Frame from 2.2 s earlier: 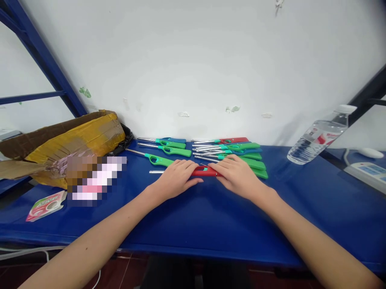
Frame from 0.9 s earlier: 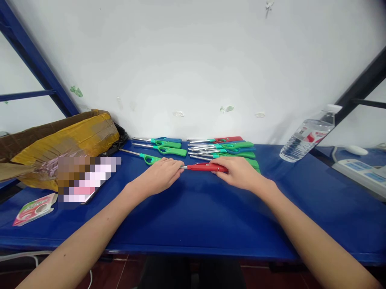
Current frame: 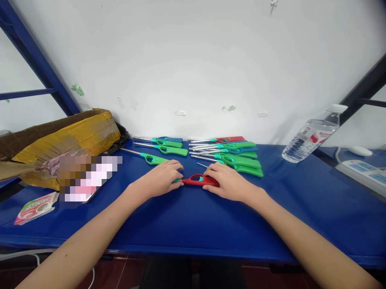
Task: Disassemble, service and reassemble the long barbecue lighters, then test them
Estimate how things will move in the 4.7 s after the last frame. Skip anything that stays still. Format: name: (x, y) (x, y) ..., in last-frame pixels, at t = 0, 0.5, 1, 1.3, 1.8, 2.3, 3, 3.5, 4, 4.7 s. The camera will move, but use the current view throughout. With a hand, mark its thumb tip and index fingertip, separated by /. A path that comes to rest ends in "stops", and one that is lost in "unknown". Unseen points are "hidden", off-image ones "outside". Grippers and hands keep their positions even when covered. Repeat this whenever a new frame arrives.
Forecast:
lighter inner mechanism with metal barrel: (180, 181) (180, 182) (180, 183) (181, 184) (186, 185) (191, 183) (190, 181) (192, 182) (189, 182) (188, 182)
left hand: (182, 183)/(182, 182) (186, 186)/(189, 178) (183, 185)/(183, 183) (185, 186)/(186, 184) (190, 187)/(190, 182) (181, 183)/(181, 186) (181, 183)/(181, 186) (180, 183)/(181, 186) (179, 184)/(179, 185) (189, 185)/(187, 183)
right hand: (205, 187)/(204, 180) (214, 171)/(211, 165) (200, 186)/(193, 179) (200, 188)/(193, 178) (195, 185)/(193, 185) (198, 185)/(195, 184) (198, 181)/(194, 184) (199, 178)/(194, 180) (202, 186)/(198, 176) (206, 184)/(207, 180)

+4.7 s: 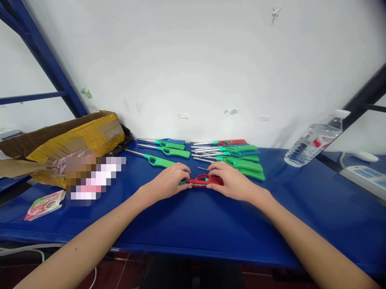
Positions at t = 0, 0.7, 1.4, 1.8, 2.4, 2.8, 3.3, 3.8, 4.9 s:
red lighter casing half: (210, 180) (207, 178) (209, 172) (210, 167) (219, 158) (210, 171) (209, 171) (208, 162) (188, 162)
left hand: (191, 187)/(190, 185) (192, 188)/(189, 187) (192, 188)/(190, 188) (192, 187)/(189, 187) (194, 181)/(193, 174) (200, 177)/(209, 167) (198, 175)/(202, 161) (191, 166)/(194, 152) (180, 163)/(182, 156)
right hand: (208, 187)/(209, 182) (209, 182)/(206, 180) (211, 176)/(208, 176) (212, 171)/(209, 170) (221, 154)/(215, 158) (210, 170)/(205, 164) (211, 174)/(205, 156) (213, 170)/(208, 156) (211, 178)/(207, 172)

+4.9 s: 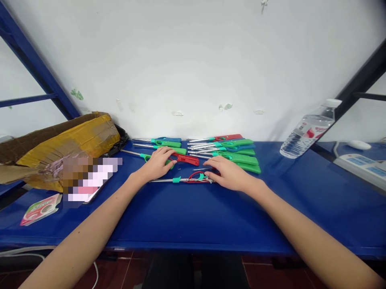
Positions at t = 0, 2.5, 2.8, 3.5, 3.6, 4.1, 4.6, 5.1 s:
right hand: (206, 173)/(203, 168) (212, 166)/(209, 166) (212, 166)/(209, 165) (211, 185)/(212, 177) (211, 187)/(212, 178) (210, 178)/(211, 178) (210, 172)/(211, 176) (211, 180)/(216, 177)

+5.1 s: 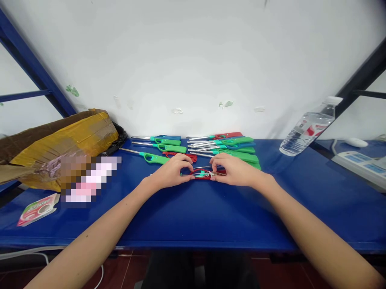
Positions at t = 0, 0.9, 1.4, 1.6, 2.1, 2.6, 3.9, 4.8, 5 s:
left hand: (193, 178)/(193, 174) (185, 181)/(185, 174) (186, 180)/(182, 180) (186, 180)/(181, 179) (187, 177)/(183, 175) (185, 168)/(184, 167) (188, 173)/(188, 170) (180, 160)/(181, 157) (178, 160)/(181, 159)
right hand: (212, 178)/(217, 175) (209, 173)/(211, 176) (210, 173)/(211, 176) (210, 174)/(211, 177) (211, 173)/(211, 177) (209, 164)/(209, 166) (213, 170)/(214, 170) (213, 182)/(213, 175) (211, 184)/(215, 182)

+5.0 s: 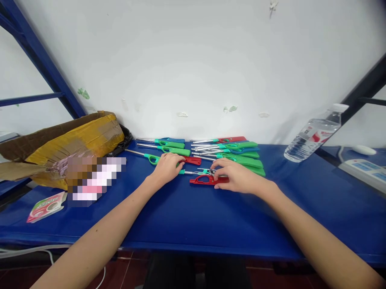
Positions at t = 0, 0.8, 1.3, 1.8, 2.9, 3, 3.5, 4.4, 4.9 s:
red lighter casing half: (189, 160) (191, 160) (174, 137) (211, 178) (207, 182) stops
red lighter casing half: (211, 181) (211, 156) (202, 159) (206, 164) stops
left hand: (183, 162)/(185, 161) (187, 159)/(191, 161) (172, 141)/(175, 141) (202, 178)/(206, 182) (194, 189)/(193, 181) (194, 188)/(194, 179) (186, 182)/(187, 167) (185, 174)/(185, 169) (185, 175)/(188, 172)
right hand: (215, 188)/(219, 186) (218, 161)/(219, 163) (208, 163)/(210, 164) (226, 155)/(223, 155) (225, 193)/(225, 183) (225, 192)/(224, 181) (229, 188)/(222, 167) (226, 174)/(221, 171) (224, 174)/(218, 175)

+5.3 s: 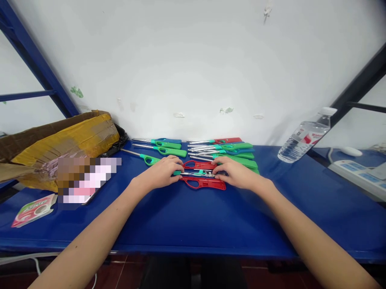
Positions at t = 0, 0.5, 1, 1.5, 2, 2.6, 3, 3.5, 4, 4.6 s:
left hand: (181, 176)/(184, 175) (190, 177)/(189, 173) (195, 186)/(191, 177) (195, 187)/(193, 178) (194, 186)/(193, 178) (195, 188)/(193, 180) (197, 182)/(197, 179) (199, 186)/(199, 183) stops

